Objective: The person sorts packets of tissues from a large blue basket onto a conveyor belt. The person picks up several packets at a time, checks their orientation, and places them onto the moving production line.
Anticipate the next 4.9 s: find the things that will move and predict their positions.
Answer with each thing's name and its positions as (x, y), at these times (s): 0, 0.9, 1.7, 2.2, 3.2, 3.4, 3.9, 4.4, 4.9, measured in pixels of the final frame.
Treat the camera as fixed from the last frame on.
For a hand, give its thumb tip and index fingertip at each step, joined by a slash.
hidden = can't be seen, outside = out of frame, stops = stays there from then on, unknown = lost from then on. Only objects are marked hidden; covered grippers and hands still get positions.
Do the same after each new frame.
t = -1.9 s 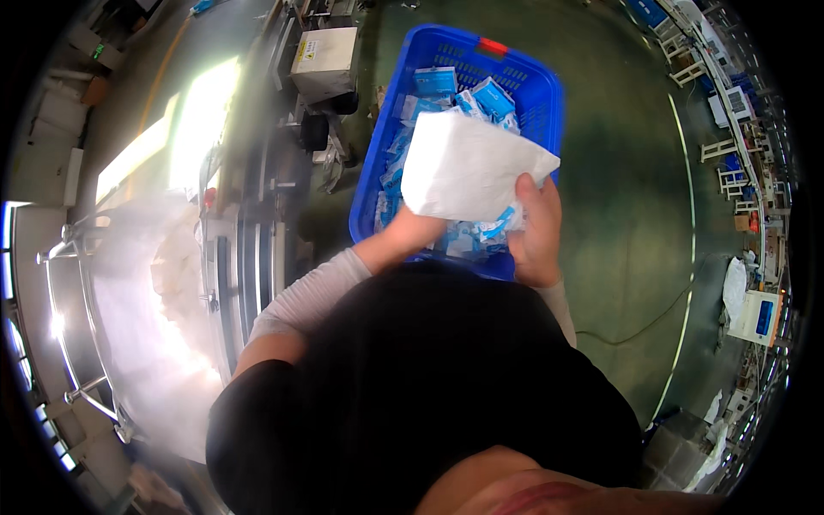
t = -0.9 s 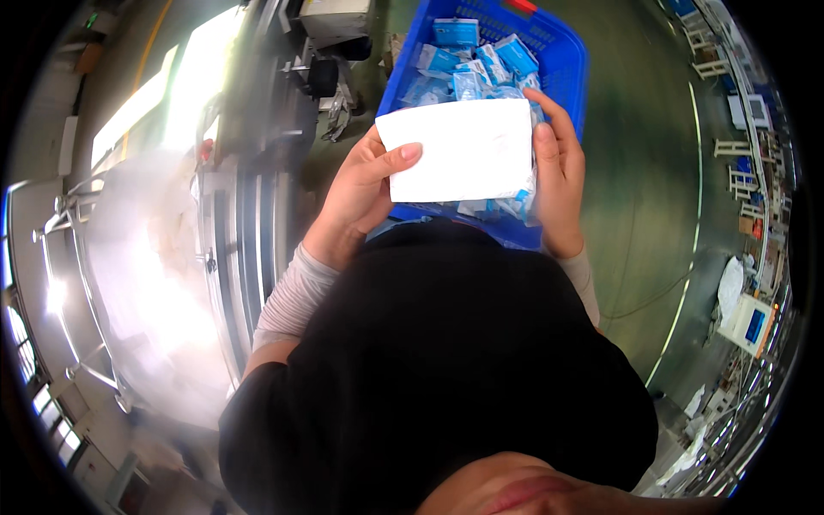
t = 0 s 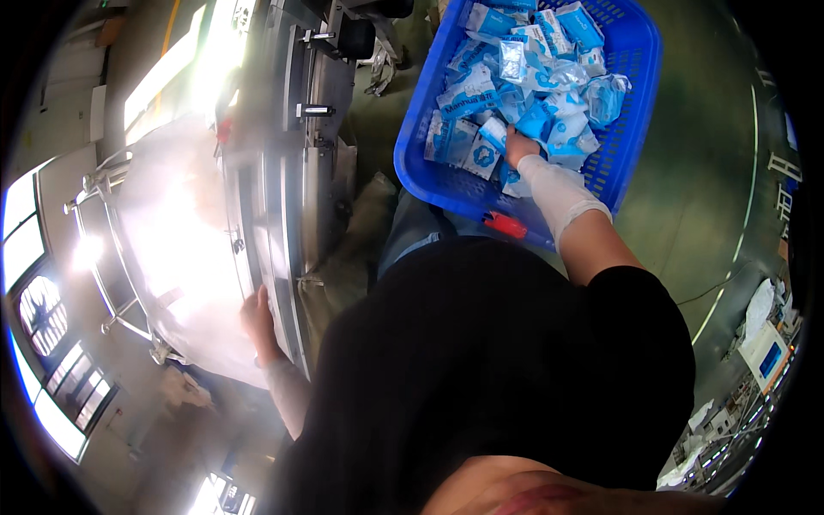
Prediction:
tissue pack: (496, 135) (527, 149) (524, 187) (533, 199) (499, 183) (526, 195) (535, 156) (498, 169) (500, 121)
left hand: (257, 286)/(255, 288) (481, 92)/(501, 94) (524, 211)/(507, 106) (525, 232)/(552, 111) (493, 150)/(482, 112) (505, 207)/(530, 160) (554, 172)/(546, 128) (496, 184)/(511, 123) (457, 135)/(472, 96)
right hand: (502, 154)/(510, 124) (687, 195)/(669, 208) (564, 157)/(564, 149) (577, 123)/(565, 122) (537, 146)/(538, 135) (571, 112)/(567, 107) (587, 144)/(588, 142) (509, 154)/(517, 149) (610, 143)/(585, 112)

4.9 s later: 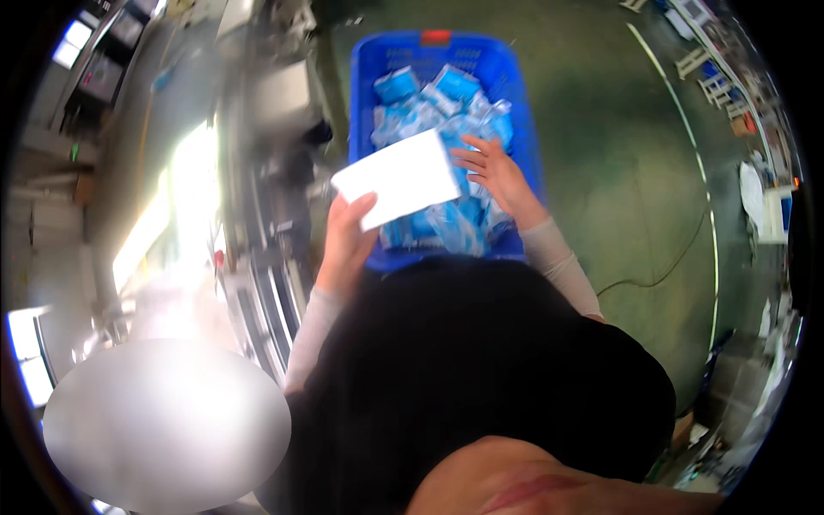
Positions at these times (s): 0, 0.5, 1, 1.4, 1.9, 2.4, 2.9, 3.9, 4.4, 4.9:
tissue pack: (398, 179) (309, 237) (252, 350) hidden hidden hidden hidden hidden hidden hidden
tissue pack: hidden hidden hidden (402, 230) (385, 191) (463, 185) (442, 188) (435, 194) stops
left hand: (371, 200)/(375, 173) (295, 261)/(288, 232) (265, 370)/(269, 362) (267, 400)/(267, 400) (354, 193)/(344, 181) (430, 155)/(432, 156) (408, 159)/(415, 164) (424, 217)/(407, 172) (416, 212)/(403, 177) (425, 212)/(402, 178)
right hand: (488, 150)/(466, 143) (414, 192)/(398, 161) (404, 218)/(400, 208) (390, 232)/(394, 217) (418, 184)/(416, 145) (539, 147)/(533, 157) (464, 180)/(463, 156) (472, 177)/(460, 168) (477, 174)/(462, 163) (479, 180)/(465, 162)

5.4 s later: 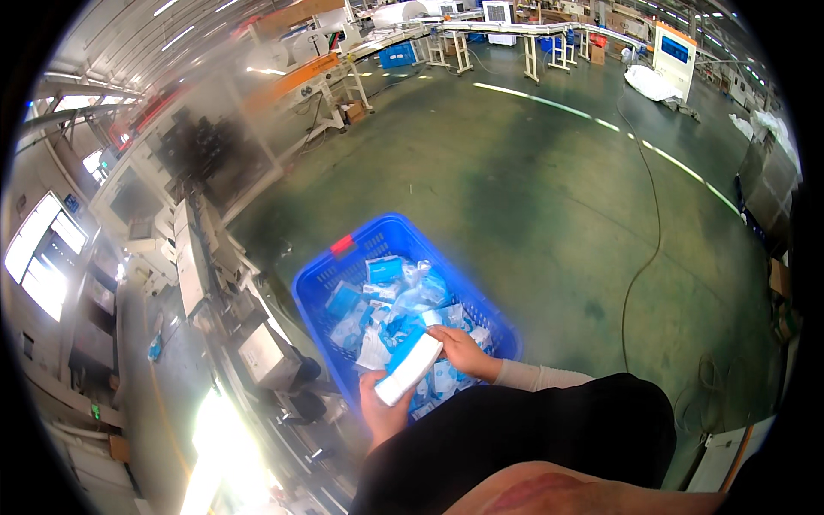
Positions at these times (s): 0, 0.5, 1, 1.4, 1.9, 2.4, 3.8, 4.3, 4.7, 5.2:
tissue pack: (408, 367) (433, 373) (422, 348) (458, 340) (369, 411) outside hidden hidden hidden hidden
tissue pack: hidden hidden hidden hidden hidden (433, 328) (405, 383) (426, 391) (402, 385) (416, 390)
left hand: (411, 388)/(384, 375) (412, 392)/(392, 360) (396, 350)/(386, 335) (416, 362)/(393, 351) (377, 448)/(340, 414) outside (371, 377)/(384, 375) (427, 410)/(390, 381) (404, 401)/(370, 378) (408, 405)/(392, 384)
right hand: (432, 334)/(419, 334) (422, 341)/(413, 338) (444, 343)/(432, 317) (469, 328)/(461, 306) (393, 406)/(355, 373) (435, 323)/(428, 312) (400, 375)/(386, 356) (424, 308)/(426, 307) (416, 356)/(407, 354) (414, 354)/(413, 363)

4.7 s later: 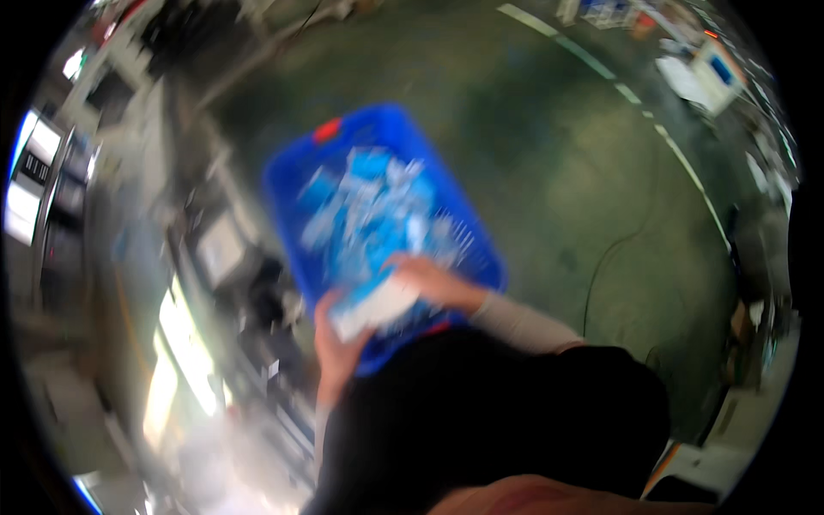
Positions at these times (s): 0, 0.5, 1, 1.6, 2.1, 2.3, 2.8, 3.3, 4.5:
tissue pack: (375, 304) (390, 312) (398, 300) (430, 267) (387, 308) (344, 312) (298, 362) hidden hidden
left hand: (375, 323)/(341, 292) (378, 328)/(365, 303) (376, 305)/(356, 274) (356, 274)/(353, 266) (312, 307)/(349, 280) (291, 371)/(311, 312) (292, 395)/(279, 380) (335, 480)/(351, 487) (357, 320)/(355, 307)
right hand: (395, 273)/(384, 267) (392, 269)/(389, 279) (396, 290)/(384, 270) (456, 253)/(439, 238) (410, 301)/(384, 266) (369, 302)/(342, 269) (316, 323)/(299, 293) (416, 254)/(416, 253) (438, 275)/(423, 274)

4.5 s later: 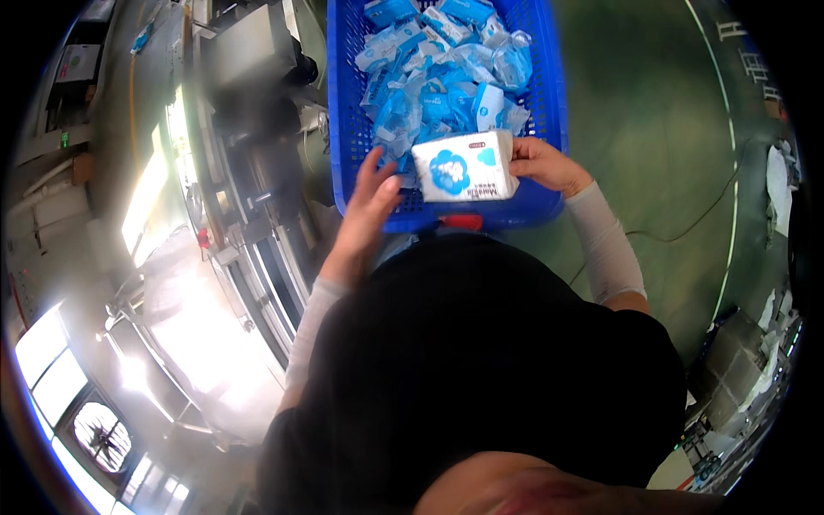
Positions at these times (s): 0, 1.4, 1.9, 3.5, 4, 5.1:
tissue pack: (463, 167) (407, 166) (410, 149) (448, 169) (242, 281) hidden
tissue pack: (488, 106) hidden hidden hidden hidden (483, 135)
left hand: (389, 179)/(391, 158) (386, 157)/(368, 136) (397, 182)/(378, 146) (355, 134)/(418, 135) (249, 302)/(254, 289) (395, 209)/(375, 168)
right hand: (502, 171)/(485, 159) (421, 154)/(416, 136) (473, 82)/(463, 82) (486, 149)/(467, 100) (434, 93)/(424, 82) (504, 152)/(500, 141)

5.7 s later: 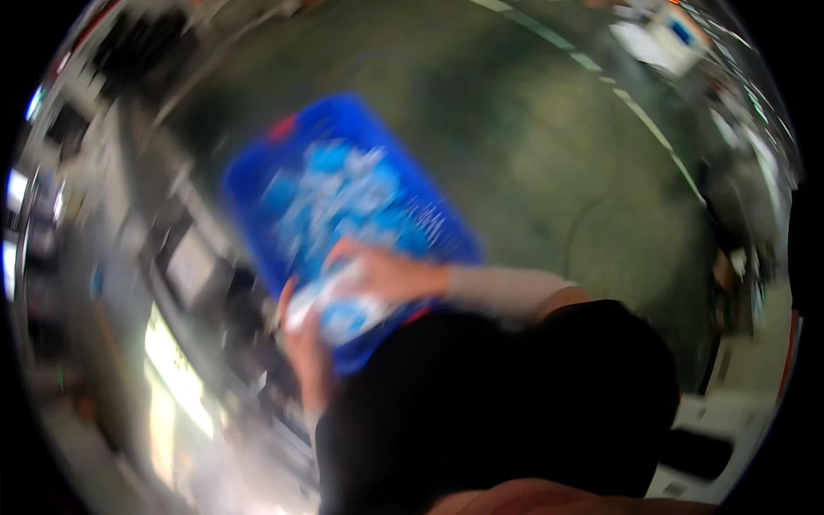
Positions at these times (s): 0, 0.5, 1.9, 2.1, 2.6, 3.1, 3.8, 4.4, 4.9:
tissue pack: (340, 304) (331, 295) (314, 280) (342, 281) (361, 277) (375, 268) (413, 247) (319, 343) (300, 463)
left hand: (310, 305)/(302, 284) (283, 294)/(294, 284) (329, 316)/(273, 286) (350, 312)/(301, 286) (366, 301)/(334, 289) (353, 288)/(335, 251) (346, 280)/(327, 269) (303, 369)/(313, 350) (314, 476)/(318, 470)
right hand: (342, 284)/(330, 252) (322, 248)/(319, 257) (368, 238)/(356, 218) (375, 245)/(355, 237) (378, 229)/(365, 237) (389, 228)/(366, 214) (409, 235)/(405, 217) (299, 303)/(309, 318) (350, 238)/(347, 243)

